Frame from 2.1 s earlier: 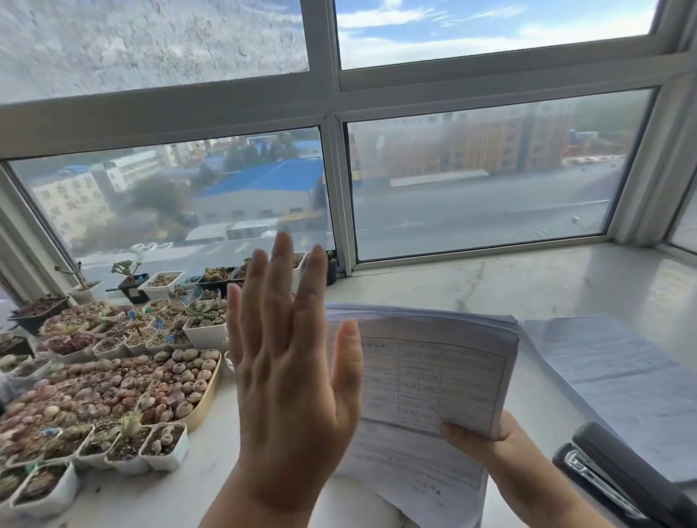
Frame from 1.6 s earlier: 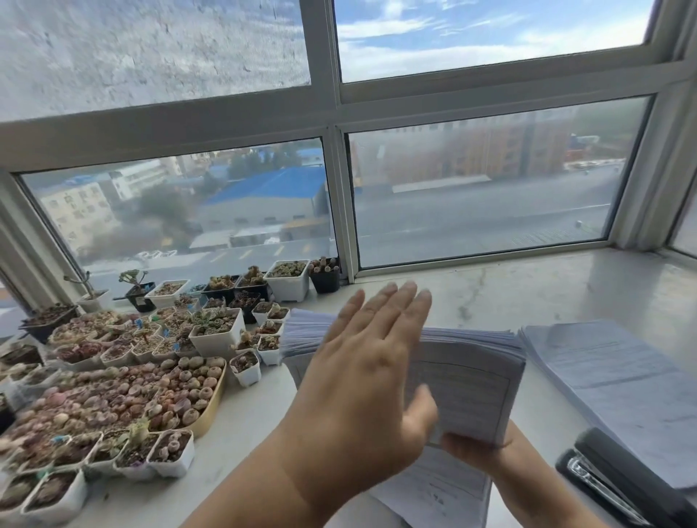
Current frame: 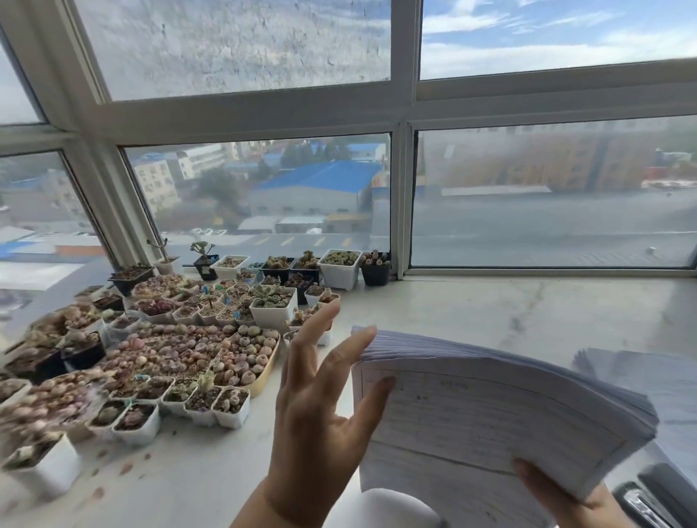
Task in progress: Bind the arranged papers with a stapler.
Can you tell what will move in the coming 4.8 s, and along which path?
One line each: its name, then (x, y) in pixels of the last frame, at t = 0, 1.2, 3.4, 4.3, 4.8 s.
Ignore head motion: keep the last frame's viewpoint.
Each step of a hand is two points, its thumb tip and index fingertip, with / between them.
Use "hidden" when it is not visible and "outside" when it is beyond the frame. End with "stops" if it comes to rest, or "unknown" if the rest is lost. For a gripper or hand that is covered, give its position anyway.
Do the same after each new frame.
stack of printed forms: hidden hidden (442, 447) (422, 503) (430, 522)
black stapler: (659, 501) (659, 501) (659, 501) (611, 501) (622, 501)

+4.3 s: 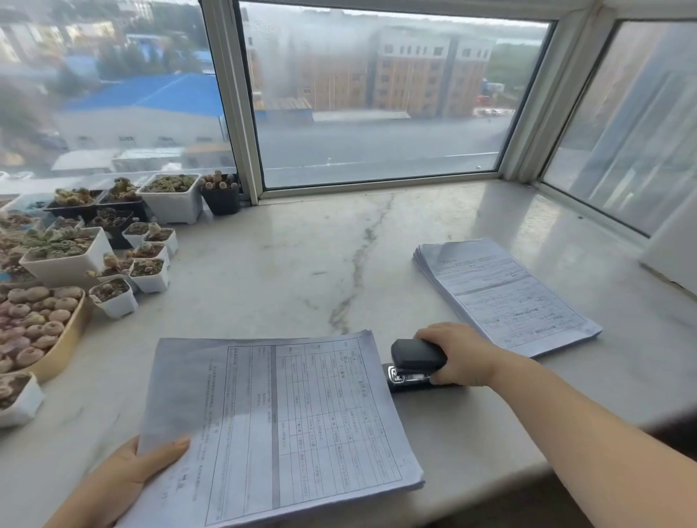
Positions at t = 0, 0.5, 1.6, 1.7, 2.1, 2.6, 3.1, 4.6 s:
stack of printed forms: (274, 422) (280, 438) (286, 391) (289, 382) (300, 392) (307, 432) (301, 447) (268, 399)
left hand: (199, 442)/(198, 439) (191, 461)/(201, 457) (201, 399)/(213, 393) (205, 382)/(214, 377) (219, 393)/(228, 389) (225, 458)/(236, 447) (216, 478)/(233, 458) (189, 426)/(195, 422)
right hand: (431, 382)/(418, 358) (392, 407)/(404, 410) (396, 395)/(389, 382) (398, 396)/(391, 382) (412, 400)/(410, 391) (408, 292)/(407, 308) (373, 304)/(386, 313) (429, 365)/(418, 332)

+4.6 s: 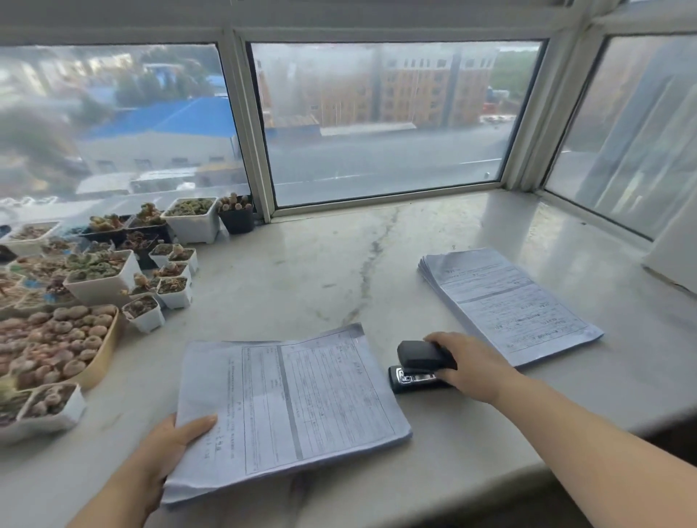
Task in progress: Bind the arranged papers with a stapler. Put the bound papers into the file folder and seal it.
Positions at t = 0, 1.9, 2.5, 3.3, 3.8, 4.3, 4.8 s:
stack of printed forms: (285, 403) hidden hidden hidden hidden (343, 348) (343, 348)
black stapler: (427, 366) hidden hidden hidden (440, 350) stops

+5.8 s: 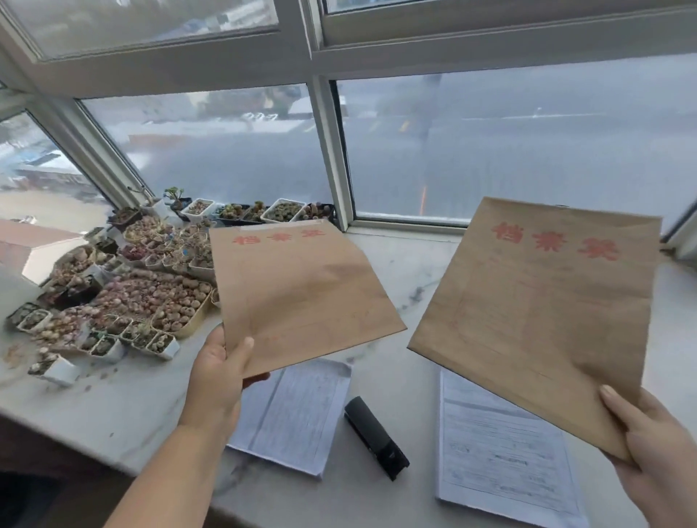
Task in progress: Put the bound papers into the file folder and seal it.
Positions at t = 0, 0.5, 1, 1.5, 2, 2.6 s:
brown kraft file envelope: (544, 310) (451, 350) (368, 385) (294, 417) (262, 416) (209, 393)
brown kraft file envelope: (300, 294) (311, 301) (318, 305) stops

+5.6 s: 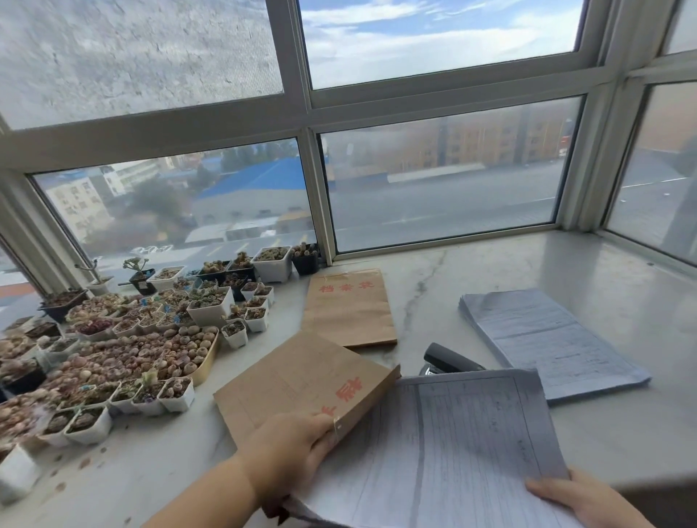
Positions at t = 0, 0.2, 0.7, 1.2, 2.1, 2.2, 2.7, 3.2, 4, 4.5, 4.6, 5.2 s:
stack of printed forms: hidden hidden (403, 412) (390, 390) hidden hidden hidden hidden hidden hidden hidden hidden
brown kraft file envelope: hidden (297, 389) (327, 401) (348, 407) (351, 447) (347, 448) (343, 441) (346, 432) (365, 434) (368, 433) (362, 437) (355, 379)

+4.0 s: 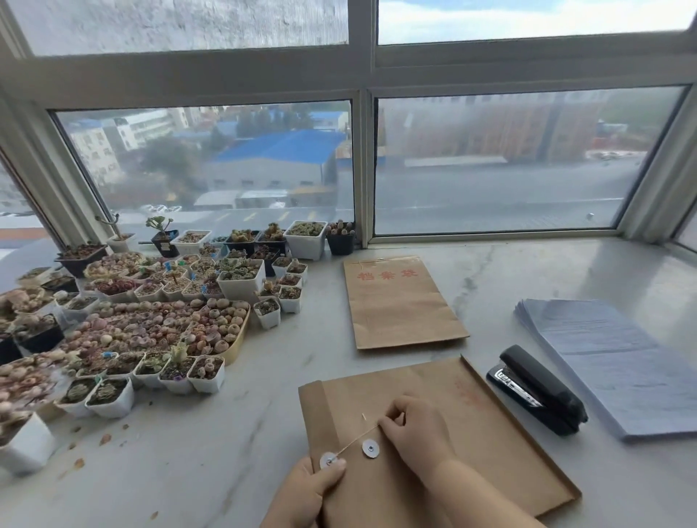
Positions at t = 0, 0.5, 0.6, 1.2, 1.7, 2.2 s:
brown kraft file envelope: (430, 452) (451, 461) (447, 467) (442, 396) (576, 322) outside
left hand: (348, 476)/(351, 468) (379, 465)/(378, 446) (374, 474)/(380, 443) (390, 363)/(403, 358) (510, 379)/(515, 372) outside/(690, 356)
right hand: (382, 416)/(388, 426) (359, 447)/(369, 447) (360, 419)/(374, 423) (504, 479)/(503, 442) outside/(683, 324) outside

